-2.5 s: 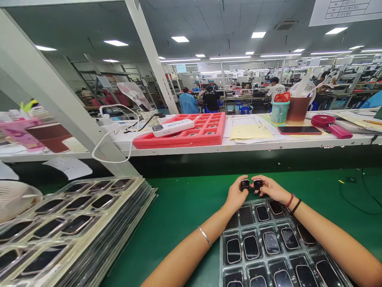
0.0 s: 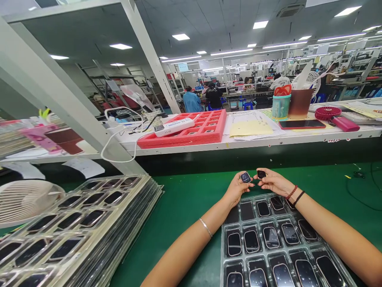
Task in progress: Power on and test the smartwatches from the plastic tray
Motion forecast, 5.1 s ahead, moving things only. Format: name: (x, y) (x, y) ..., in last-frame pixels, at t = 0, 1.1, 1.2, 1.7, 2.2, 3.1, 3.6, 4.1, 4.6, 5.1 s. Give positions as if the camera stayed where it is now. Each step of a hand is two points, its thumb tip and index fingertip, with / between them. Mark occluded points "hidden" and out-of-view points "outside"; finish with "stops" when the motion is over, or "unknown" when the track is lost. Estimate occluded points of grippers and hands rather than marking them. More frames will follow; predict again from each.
smartwatch with rose-gold rim: (261, 174) (260, 178) (260, 179) (260, 179) (260, 181) stops
right hand: (261, 179)/(258, 171) (258, 184)/(254, 176) (258, 184)/(254, 176) (257, 184)/(254, 177) (256, 186)/(253, 181) (256, 186)/(253, 180) (258, 186)/(253, 178) (257, 184)/(253, 178) (258, 186)/(254, 179) (260, 190)/(252, 179)

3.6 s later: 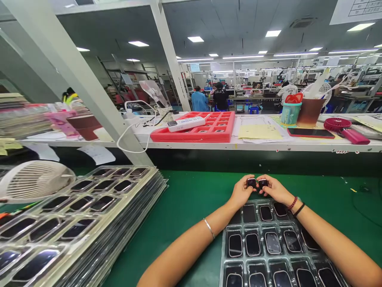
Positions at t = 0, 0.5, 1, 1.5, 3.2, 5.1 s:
smartwatch with rose-gold rim: (251, 183) (250, 183) (251, 183) (251, 184) (271, 213) (259, 193)
smartwatch with rose-gold rim: (263, 183) (264, 184) (265, 184) (264, 186) (365, 262) (301, 198)
left hand: (252, 189)/(254, 177) (254, 186)/(254, 178) (253, 187)/(254, 178) (252, 192)/(254, 177) (280, 227)/(274, 195) (249, 218)/(262, 187)

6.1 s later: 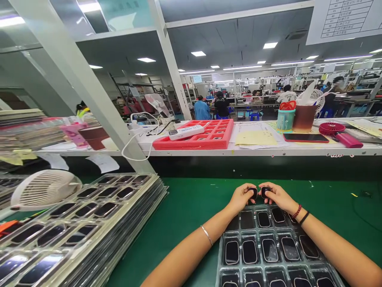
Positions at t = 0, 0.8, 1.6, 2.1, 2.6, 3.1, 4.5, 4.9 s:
smartwatch with rose-gold rim: (252, 193) (252, 187) (253, 190) (255, 189) (253, 189) (250, 190) (231, 219) (231, 219)
smartwatch with rose-gold rim: (266, 192) (263, 187) (262, 192) (263, 190) (264, 190) (265, 190) (247, 219) (246, 218)
left hand: (255, 191)/(256, 189) (253, 190)/(253, 180) (257, 193)/(255, 183) (258, 193)/(256, 184) (256, 190)/(254, 183) (253, 195)/(254, 186) unknown
right hand: (263, 193)/(259, 188) (265, 190)/(260, 179) (263, 197)/(258, 187) (263, 197)/(258, 187) (263, 193)/(260, 184) (266, 196)/(259, 185) (253, 217)/(248, 214) (268, 211)/(266, 212)

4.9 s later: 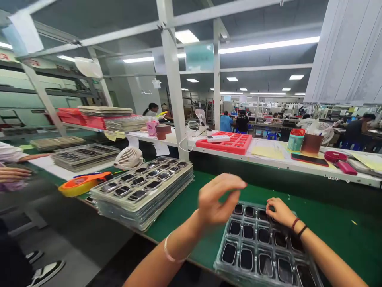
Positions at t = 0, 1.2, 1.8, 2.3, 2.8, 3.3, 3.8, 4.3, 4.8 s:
smartwatch with rose-gold rim: (263, 215) (268, 183) (266, 167) stops
right hand: (267, 212)/(265, 213) (269, 183)/(270, 181) (271, 174)/(269, 160) stops

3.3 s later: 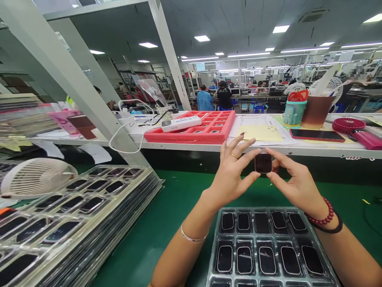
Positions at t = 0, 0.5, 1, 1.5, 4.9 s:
smartwatch with rose-gold rim: (263, 163) (264, 165) (266, 168) (268, 172) (286, 184)
left hand: (259, 173)/(262, 152) (259, 174)/(263, 153) (261, 178)/(266, 155) (262, 182)/(269, 158) unknown
right hand: (271, 173)/(266, 149) (271, 174)/(267, 151) (274, 178)/(269, 153) (276, 183)/(272, 157) (295, 197)/(292, 168)

